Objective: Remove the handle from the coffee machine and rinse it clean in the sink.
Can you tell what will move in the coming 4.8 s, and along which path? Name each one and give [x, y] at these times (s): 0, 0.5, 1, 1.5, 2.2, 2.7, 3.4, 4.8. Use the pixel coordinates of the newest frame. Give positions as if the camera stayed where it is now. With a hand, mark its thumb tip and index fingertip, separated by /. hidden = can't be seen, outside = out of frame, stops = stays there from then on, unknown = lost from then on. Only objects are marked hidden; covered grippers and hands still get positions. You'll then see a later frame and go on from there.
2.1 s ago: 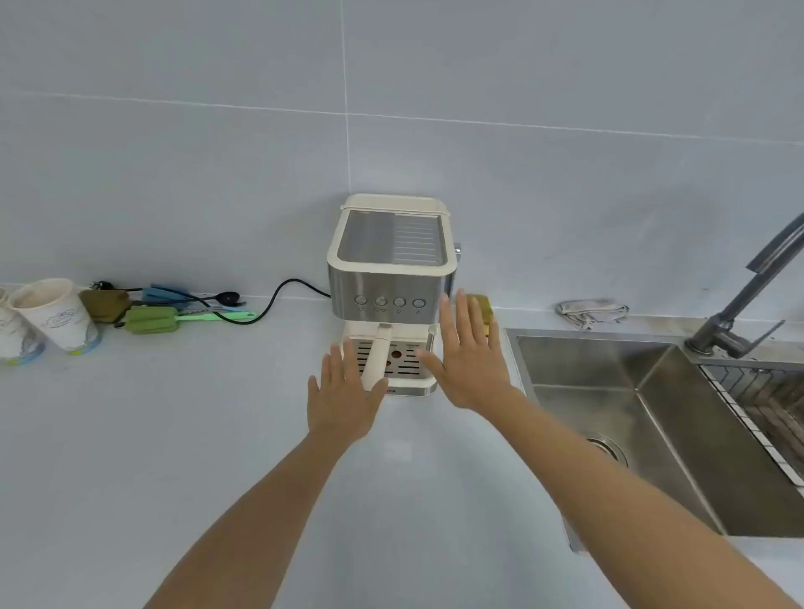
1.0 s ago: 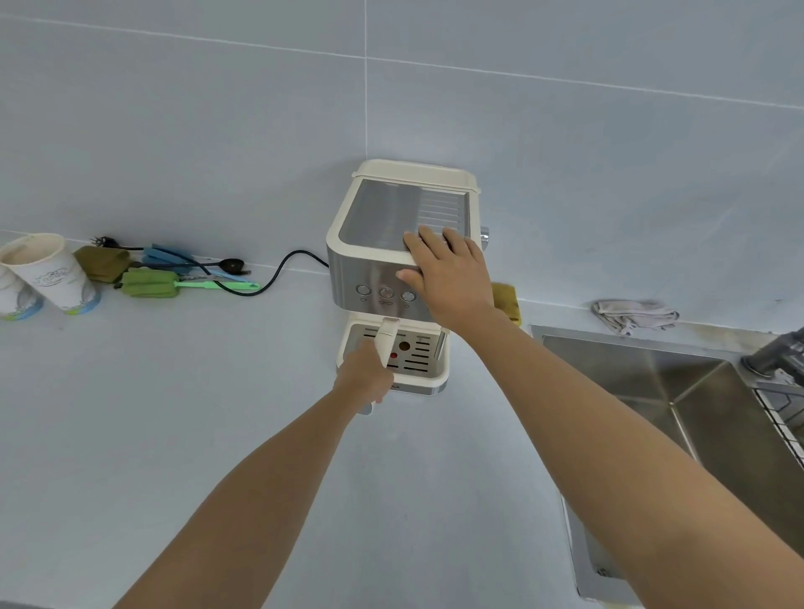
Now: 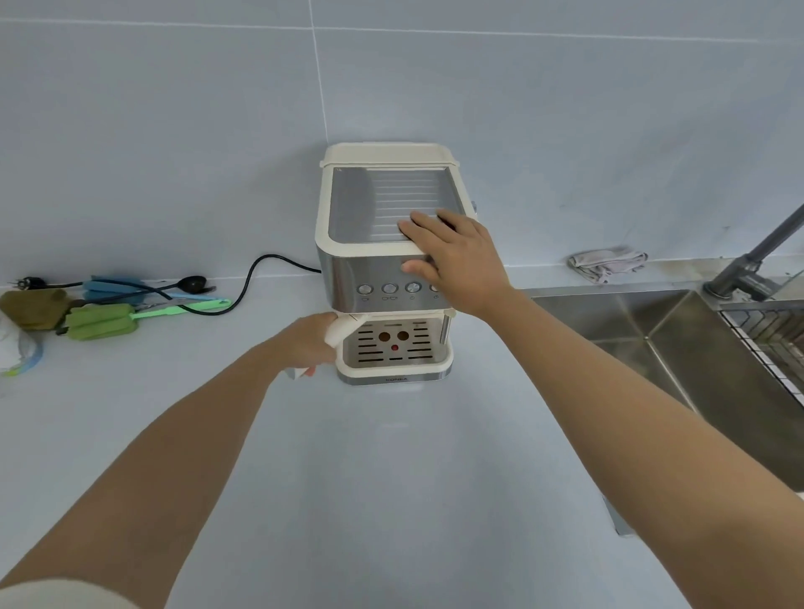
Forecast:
portafilter with cream handle: [337, 333] [320, 331] [357, 376] [427, 428] [599, 376] [666, 344] [680, 322] [668, 328]
left hand: [326, 356]/[339, 335] [305, 356]/[318, 334] [335, 413]/[337, 401] [407, 474]/[408, 460] [572, 408]/[575, 395] [659, 373]/[649, 350] [668, 350]/[670, 337] [665, 354]/[652, 340]
right hand: [404, 262]/[406, 226] [404, 262]/[406, 226] [405, 257]/[411, 220] [474, 308]/[499, 249] [769, 373]/outside outside [802, 245]/[780, 262] [797, 278]/outside

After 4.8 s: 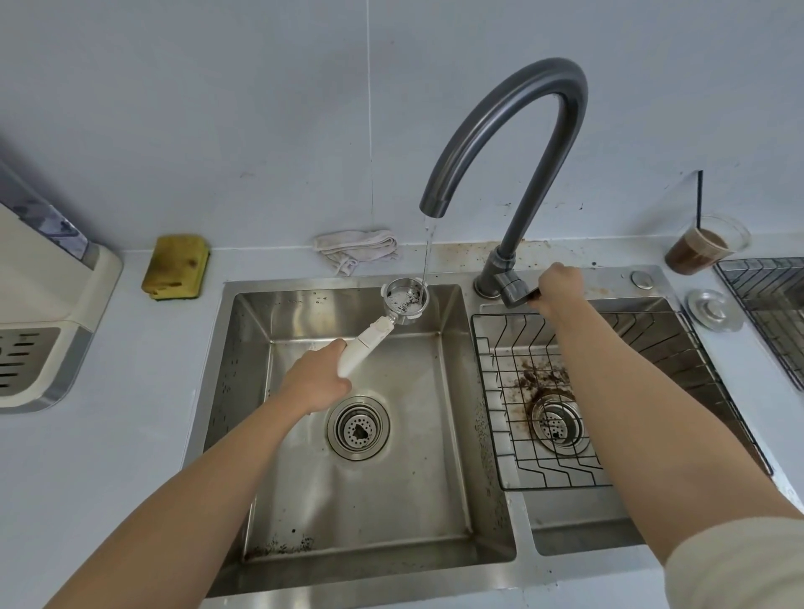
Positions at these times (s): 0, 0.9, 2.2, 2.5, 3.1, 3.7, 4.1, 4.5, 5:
portafilter with cream handle: [364, 344] [372, 351] [388, 353] [380, 345] [352, 345] [361, 365] [383, 367] [398, 355] [400, 344]
left hand: [342, 381]/[346, 358] [349, 394]/[347, 374] [375, 400]/[372, 380] [360, 380]/[350, 358] [312, 377]/[319, 347] [340, 404]/[342, 389] [379, 412]/[385, 397] [405, 401]/[410, 377] [409, 384]/[401, 359]
right hand: [544, 282]/[540, 275] [421, 347]/[415, 343] [378, 364]/[378, 356] [372, 356]/[370, 343] [345, 354]/[338, 350] [353, 366]/[350, 368] [373, 360]/[381, 359] [385, 349]/[408, 338] [387, 348]/[402, 333]

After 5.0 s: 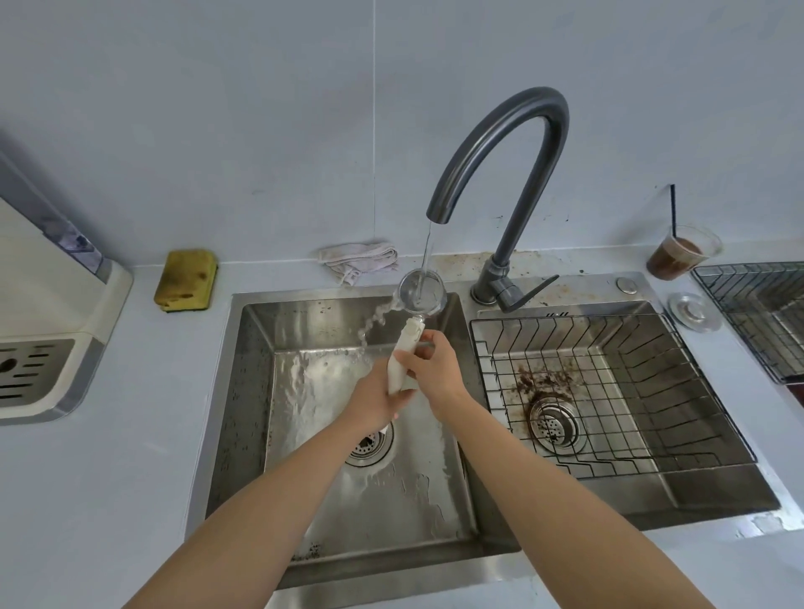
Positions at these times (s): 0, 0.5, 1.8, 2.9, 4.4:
portafilter with cream handle: [406, 347] [385, 347] [405, 354] [428, 255] [408, 328]
left hand: [415, 384]/[406, 362] [373, 380]/[359, 364] [414, 404]/[406, 380] [423, 288]/[429, 287] [414, 391]/[415, 366]
right hand: [394, 350]/[408, 336] [378, 356]/[381, 342] [391, 337]/[411, 325] [433, 233]/[436, 221] [407, 308]/[399, 296]

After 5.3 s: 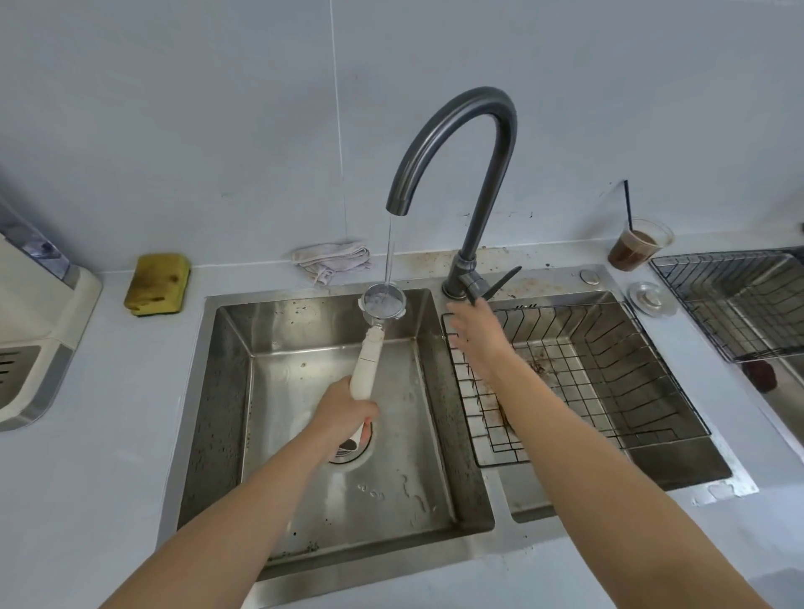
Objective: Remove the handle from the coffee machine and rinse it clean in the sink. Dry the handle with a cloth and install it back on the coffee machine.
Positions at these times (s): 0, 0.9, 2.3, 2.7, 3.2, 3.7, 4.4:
portafilter with cream handle: [369, 357] [363, 349] [337, 354] [313, 359] [270, 343] [259, 335] [268, 331]
left hand: [372, 413]/[369, 400] [360, 401]/[361, 384] [345, 397]/[338, 388] [341, 404]/[333, 394] [298, 377]/[282, 375] [287, 365]/[274, 361] [293, 362]/[280, 357]
right hand: [447, 309]/[460, 298] [472, 258]/[484, 259] [326, 348]/[330, 335] [302, 344]/[304, 341] [323, 279]/[328, 274] [352, 246]/[370, 239] [338, 248]/[357, 242]

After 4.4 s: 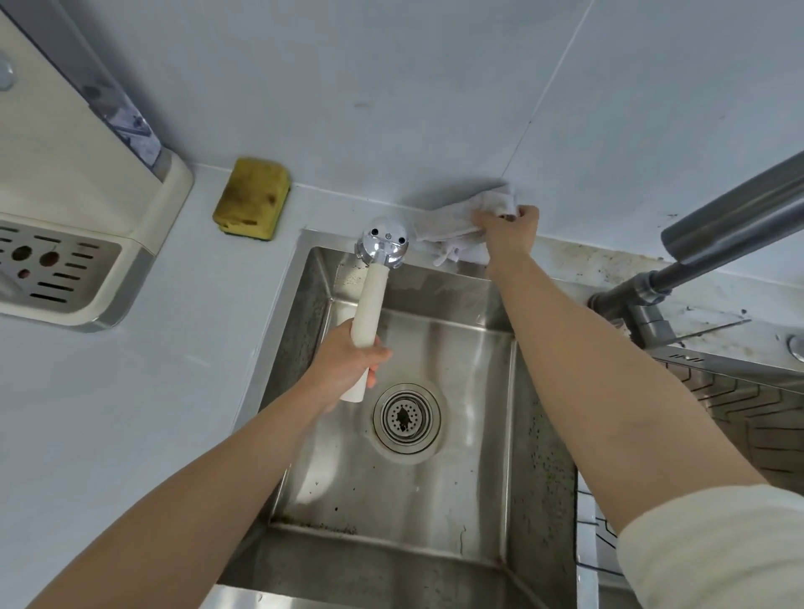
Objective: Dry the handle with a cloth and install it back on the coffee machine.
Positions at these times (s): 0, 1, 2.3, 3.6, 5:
portafilter with cream handle: [369, 308] [424, 368] [398, 352] [446, 360] [438, 337]
pale grey-white cloth: [465, 224] [452, 290] [513, 294] [514, 284] [510, 272]
left hand: [389, 353]/[376, 346] [424, 421]/[419, 412] [403, 411]/[396, 404] [466, 437]/[448, 433] [427, 391]/[421, 364]
right hand: [477, 214]/[503, 211] [436, 323]/[443, 287] [521, 277]/[519, 244] [507, 258]/[498, 267] [479, 268]/[504, 262]

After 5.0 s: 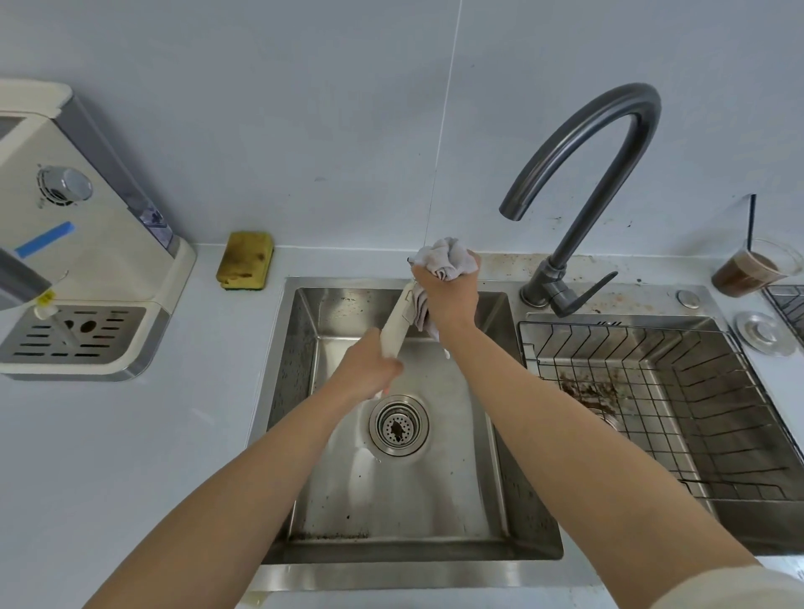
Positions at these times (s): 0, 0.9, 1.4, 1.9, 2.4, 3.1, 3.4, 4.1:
portafilter with cream handle: [398, 323] [374, 302] [370, 325] [382, 338] [384, 330] [326, 336] [333, 338] [333, 342]
pale grey-white cloth: [440, 267] [377, 335] [451, 298] [427, 279] [439, 302] [426, 260] [398, 236] [382, 262]
left hand: [397, 364]/[391, 347] [376, 358]/[379, 366] [379, 377]/[367, 368] [384, 392]/[381, 374] [386, 381]/[384, 363] [344, 381]/[335, 376] [349, 383]/[337, 372] [349, 389]/[337, 377]
right hand: [416, 266]/[434, 261] [362, 348]/[359, 345] [428, 263]/[445, 252] [419, 270]/[421, 259] [409, 271]/[435, 269] [410, 243]/[414, 242] [387, 244]/[382, 230] [363, 262]/[374, 225]

